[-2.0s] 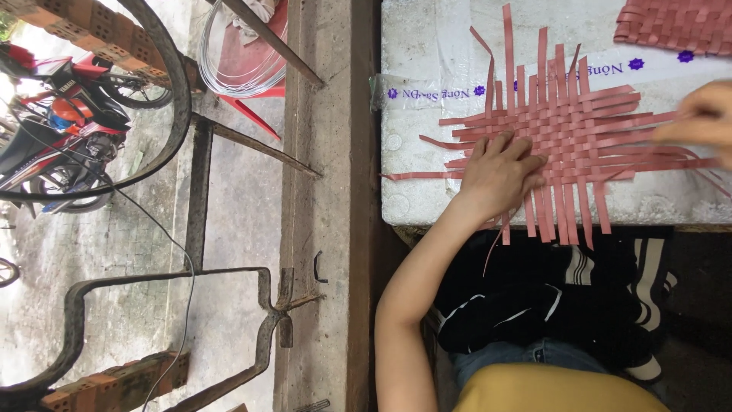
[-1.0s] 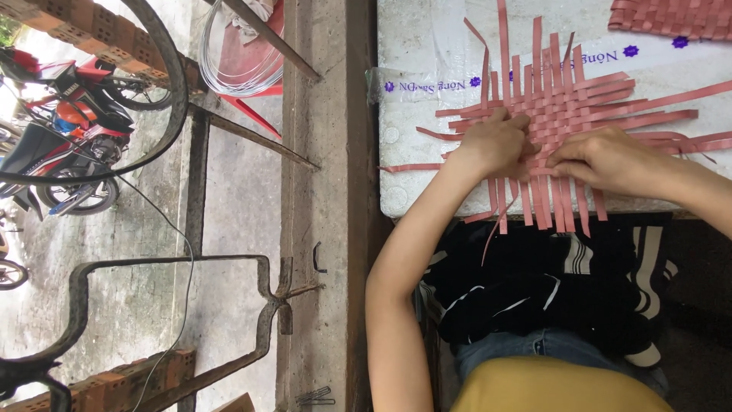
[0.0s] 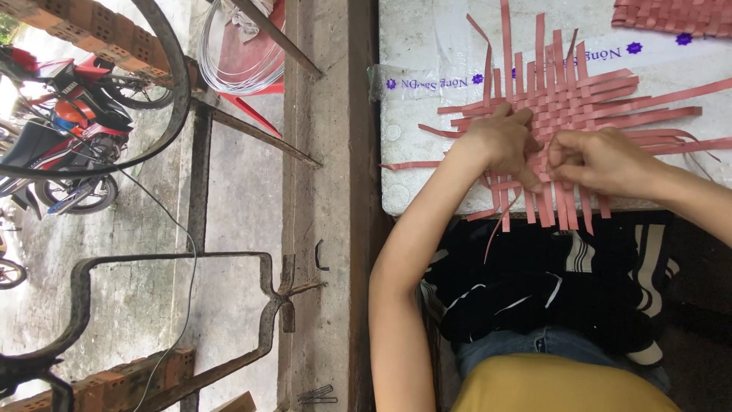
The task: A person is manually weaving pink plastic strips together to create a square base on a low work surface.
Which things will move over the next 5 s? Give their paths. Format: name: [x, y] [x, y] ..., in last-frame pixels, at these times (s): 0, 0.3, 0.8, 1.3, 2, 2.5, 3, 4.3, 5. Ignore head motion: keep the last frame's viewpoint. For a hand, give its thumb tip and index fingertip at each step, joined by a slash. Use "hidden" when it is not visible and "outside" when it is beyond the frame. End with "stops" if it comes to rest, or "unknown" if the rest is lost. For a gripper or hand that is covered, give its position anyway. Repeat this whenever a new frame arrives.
long pink plastic strip: [549, 176] [541, 176] [571, 177] [566, 256] [549, 251] [558, 177] [566, 178] [564, 215] [564, 172]
left hand: [545, 194]/[536, 156] [522, 182]/[529, 162] [556, 172]/[539, 155] [564, 147]/[523, 168] [576, 136]/[538, 122] [560, 178]/[539, 144] [520, 177]/[538, 151] [513, 183]/[539, 146] [509, 170]/[537, 149]
right hand: [554, 175]/[554, 172] [551, 181]/[547, 173] [641, 161]/[627, 161] [626, 210]/[611, 212] [566, 253]/[526, 248] [539, 169]/[557, 176] [591, 188]/[592, 165] [603, 245]/[599, 236] [620, 179]/[617, 172]

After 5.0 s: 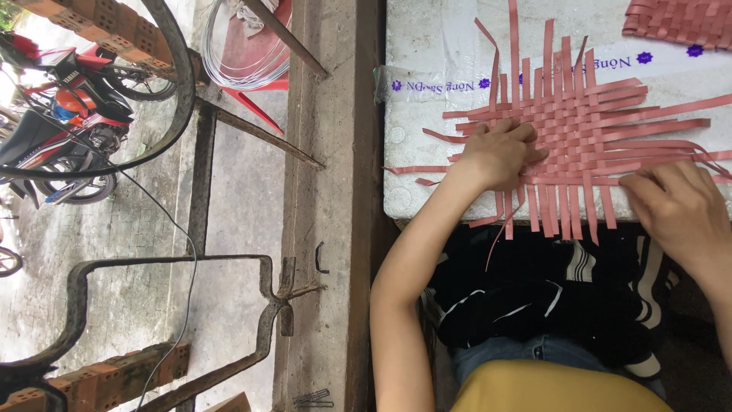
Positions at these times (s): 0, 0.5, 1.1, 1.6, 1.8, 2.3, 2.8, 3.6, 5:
long pink plastic strip: [572, 180] [575, 189] [579, 214] [594, 263] [577, 262] [580, 209] [572, 193] [560, 190] [573, 186]
left hand: [517, 176]/[546, 156] [528, 173]/[545, 157] [544, 180]/[542, 161] [556, 153]/[529, 156] [555, 150]/[531, 148] [568, 160]/[544, 170] [545, 182]/[540, 163] [541, 173]/[548, 151] [557, 159]/[557, 178]
right hand: [629, 189]/[626, 182] [631, 201]/[635, 198] [620, 243]/[620, 241] [638, 279]/[627, 271] [642, 280]/[638, 266] [618, 241]/[623, 237] [625, 192]/[624, 187] [582, 194]/[578, 187] [593, 188]/[591, 182]

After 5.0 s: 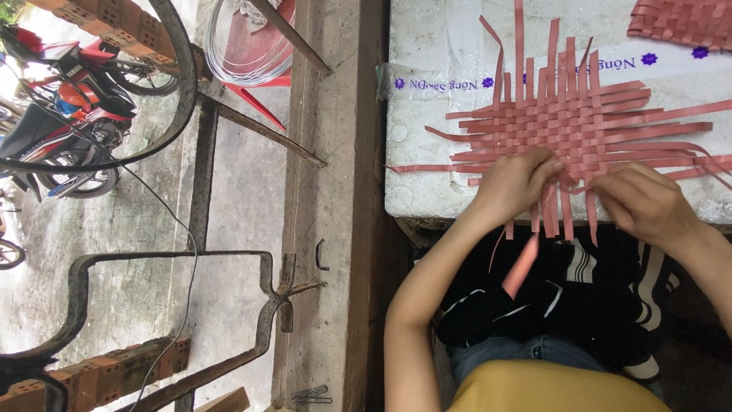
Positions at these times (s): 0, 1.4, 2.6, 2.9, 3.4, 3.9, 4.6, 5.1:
long pink plastic strip: [575, 188] [567, 190] [560, 198] [550, 203] [545, 203] [542, 207] [538, 217] [541, 204]
left hand: [559, 161]/[559, 179] [553, 235]/[558, 201] [528, 206]/[528, 194] [530, 209]/[526, 196] [527, 207]/[527, 200] [513, 203]/[530, 194] [530, 217]/[530, 201] [537, 220]/[531, 198]
right hand: [595, 190]/[593, 184] [589, 194]/[589, 184] [587, 202]/[576, 186] [537, 229]/[580, 198] [552, 199]/[568, 204] [525, 222]/[558, 205] [532, 215]/[570, 220] [537, 204]/[569, 220]

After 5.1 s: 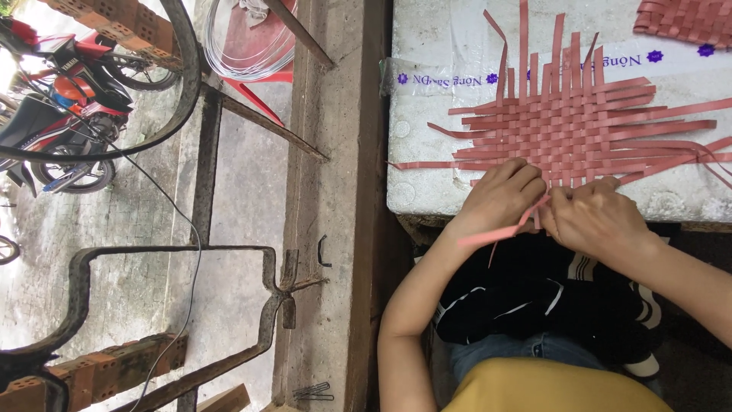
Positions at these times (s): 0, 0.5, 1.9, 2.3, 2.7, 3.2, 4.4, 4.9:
long pink plastic strip: [546, 200] [546, 208] [535, 196] [530, 195] [531, 199] [532, 200] [554, 188] [554, 188]
left hand: [542, 217]/[537, 194] [547, 187]/[534, 182] [515, 200]/[514, 198] [503, 204]/[515, 199] [517, 207]/[521, 193] [520, 190]/[511, 184] [474, 201]/[480, 228] [500, 198]/[502, 190]
right hand: [542, 200]/[574, 216] [531, 219]/[577, 209] [519, 204]/[529, 193] [530, 200]/[525, 192] [526, 203]/[529, 199] [529, 209]/[523, 195] [527, 202]/[519, 182] [525, 197]/[521, 181]

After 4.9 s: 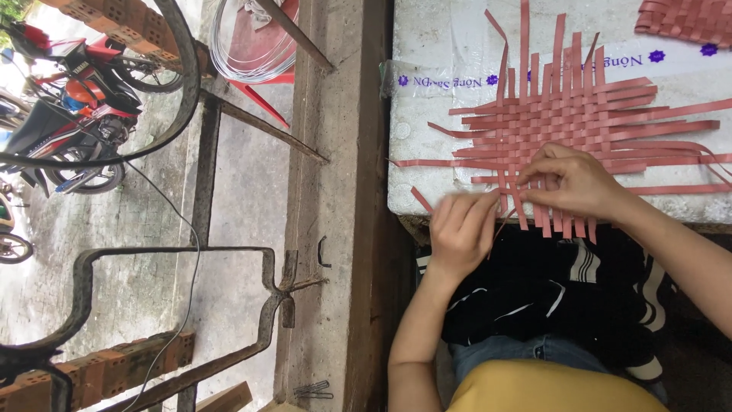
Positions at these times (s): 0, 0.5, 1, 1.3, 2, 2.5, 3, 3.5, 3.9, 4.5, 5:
left hand: [494, 200]/[496, 193] [507, 190]/[492, 182] [505, 189]/[488, 188] [504, 182]/[490, 181] [490, 176]/[487, 167] [488, 177]/[485, 170] [492, 160]/[490, 169] [500, 169]/[494, 167] [513, 173]/[490, 180] [496, 176]/[490, 174] [499, 174]/[492, 173]
right hand: [523, 199]/[519, 183] [520, 195]/[518, 180] [567, 196]/[573, 172] [567, 181]/[585, 178] [565, 181]/[563, 165] [563, 181]/[563, 160] [550, 178]/[569, 167] [558, 171]/[577, 168] [566, 165]/[571, 164] [585, 180]/[574, 161] [591, 195]/[576, 167]

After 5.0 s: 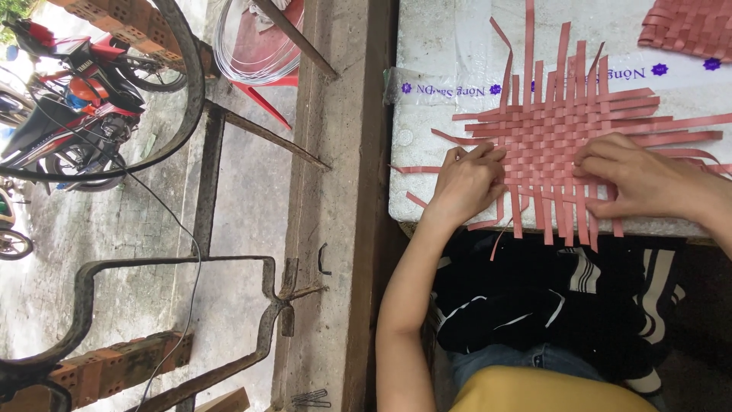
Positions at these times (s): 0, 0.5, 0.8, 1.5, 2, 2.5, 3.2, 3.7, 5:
left hand: [500, 184]/[493, 183] [496, 182]/[493, 184] [545, 189]/[520, 164] [518, 185]/[517, 177] [497, 179]/[497, 169] [493, 187]/[489, 182] [497, 182]/[496, 185] [505, 189]/[494, 143] [516, 179]/[500, 142]
right hand: [592, 207]/[577, 178] [587, 193]/[575, 176] [587, 194]/[577, 177] [574, 192]/[578, 180] [575, 193]/[574, 175] [574, 193]/[575, 176] [570, 196]/[572, 173] stops

